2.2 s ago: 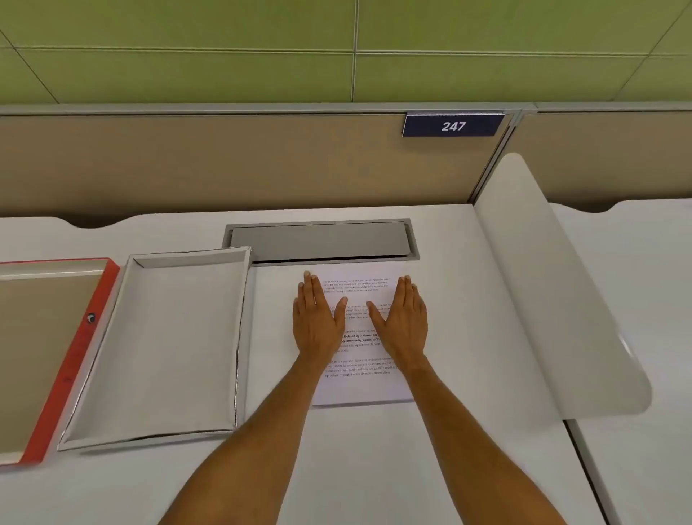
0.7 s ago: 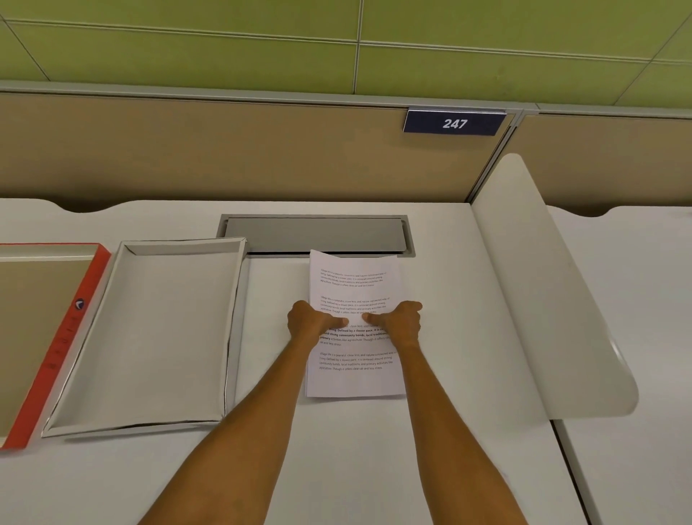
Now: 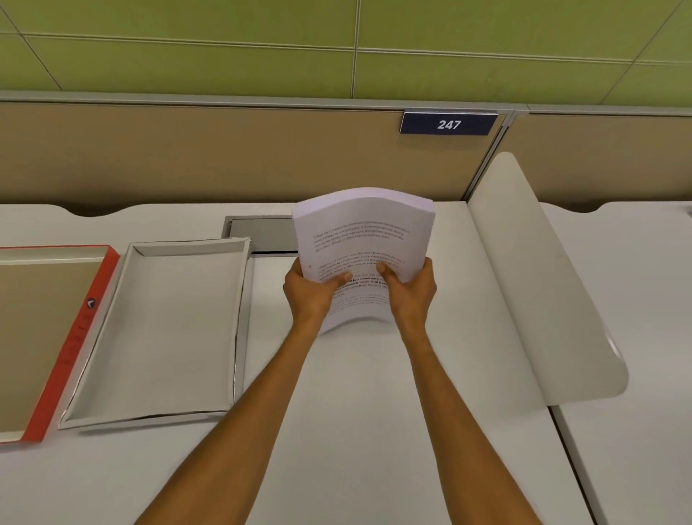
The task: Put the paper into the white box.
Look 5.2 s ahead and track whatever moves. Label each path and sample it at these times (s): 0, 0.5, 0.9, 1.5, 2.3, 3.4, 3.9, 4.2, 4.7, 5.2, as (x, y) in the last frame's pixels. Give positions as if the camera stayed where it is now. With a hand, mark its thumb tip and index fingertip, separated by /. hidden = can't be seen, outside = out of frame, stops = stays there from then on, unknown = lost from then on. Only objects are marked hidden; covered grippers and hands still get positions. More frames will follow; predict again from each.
stack of printed paper: (362, 265) (369, 283) (369, 284) (367, 280) (312, 283) (164, 304) (157, 312) (168, 314) (174, 315) (173, 316)
left hand: (350, 271)/(321, 258) (352, 290)/(320, 269) (351, 293)/(318, 264) (349, 290)/(326, 268) (296, 273)/(272, 262) (153, 297)/(139, 288) (145, 311)/(135, 300) (153, 314)/(146, 304) (157, 315)/(151, 307) (156, 315)/(140, 310)
right hand: (380, 263)/(407, 254) (379, 287)/(416, 267) (377, 296)/(414, 268) (374, 287)/(409, 268) (325, 270)/(359, 262) (178, 293)/(221, 284) (170, 305)/(204, 295) (187, 309)/(212, 301) (199, 312)/(212, 309) (197, 316)/(218, 307)

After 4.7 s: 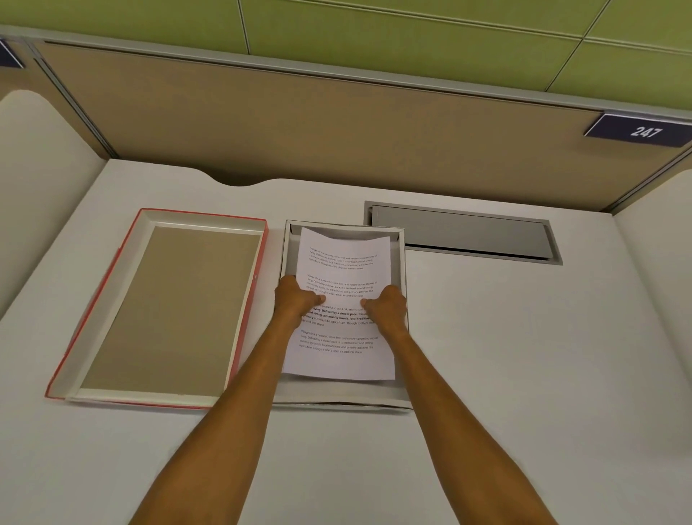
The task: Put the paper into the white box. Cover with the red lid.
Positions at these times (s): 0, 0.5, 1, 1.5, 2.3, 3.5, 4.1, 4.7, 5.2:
left hand: (325, 299)/(312, 289) (326, 299)/(306, 292) (318, 301)/(296, 300) (320, 305)/(297, 294) (352, 368)/(350, 358) (350, 369)/(349, 355) (196, 284)/(172, 266) (118, 316)/(89, 305) (85, 308)/(77, 311)
right hand: (364, 302)/(373, 299) (363, 306)/(380, 299) (369, 312)/(384, 300) (376, 315)/(389, 301) (361, 251)/(348, 229) (351, 253)/(338, 238) (257, 275)/(270, 249) (225, 342)/(236, 321) (233, 344)/(236, 324)

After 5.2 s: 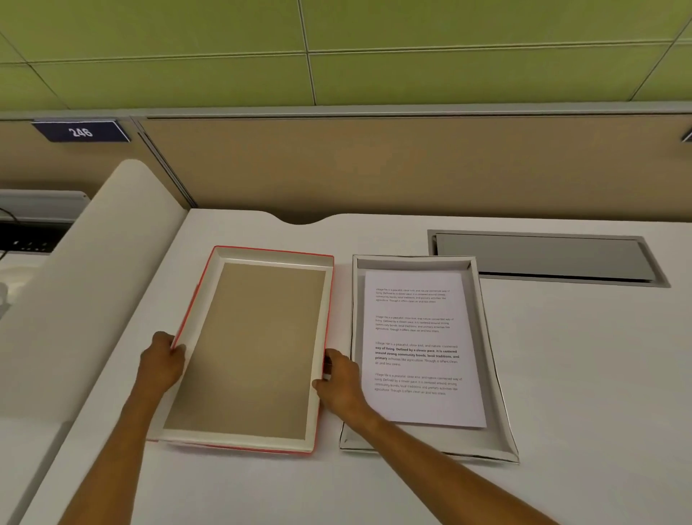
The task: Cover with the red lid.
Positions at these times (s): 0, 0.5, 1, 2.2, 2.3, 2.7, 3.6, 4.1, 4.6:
red box lid: (254, 345) (250, 335) (276, 337) (410, 338) (420, 344) (425, 350) stops
left hand: (178, 350)/(171, 352) (196, 320)/(174, 302) (257, 306)/(223, 261) (324, 314)/(322, 296) (336, 315)/(327, 294) (353, 323)/(339, 303) (358, 322)/(343, 301) (391, 326)/(370, 291) (397, 339)/(378, 306)
right hand: (313, 384)/(314, 363) (241, 308)/(257, 297) (246, 270)/(248, 269) (500, 286)/(499, 279) (510, 297)/(515, 283) (501, 318)/(502, 299) (496, 327)/(497, 309) (458, 333)/(489, 298) (443, 346)/(471, 310)

